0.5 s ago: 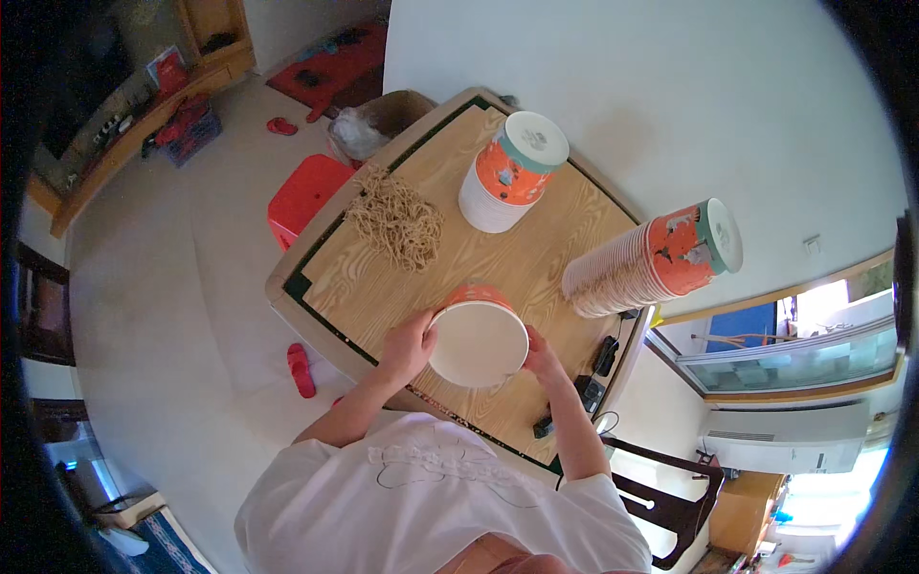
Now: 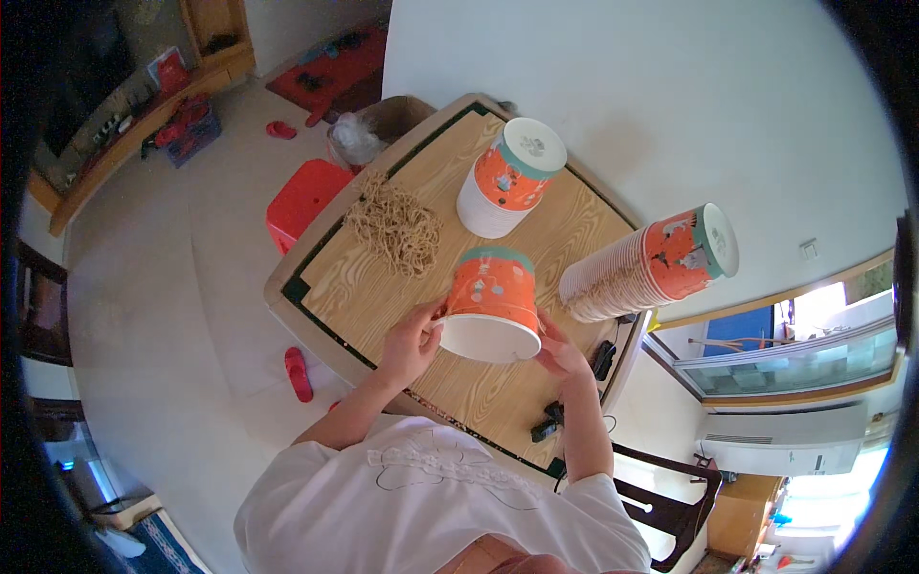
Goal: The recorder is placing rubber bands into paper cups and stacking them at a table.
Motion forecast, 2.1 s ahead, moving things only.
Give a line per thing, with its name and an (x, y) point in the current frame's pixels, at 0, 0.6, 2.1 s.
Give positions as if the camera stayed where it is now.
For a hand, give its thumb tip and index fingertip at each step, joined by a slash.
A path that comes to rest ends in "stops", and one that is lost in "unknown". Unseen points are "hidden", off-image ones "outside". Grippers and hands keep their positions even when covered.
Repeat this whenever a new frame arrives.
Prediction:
orange paper cup with green band: (491, 301) (667, 250) (680, 246)
left hand: (437, 328)/(441, 301) (591, 265)/(604, 225) (539, 327)/(551, 310)
right hand: (534, 334)/(531, 304) (703, 292)/(720, 266) (677, 342)/(701, 316)

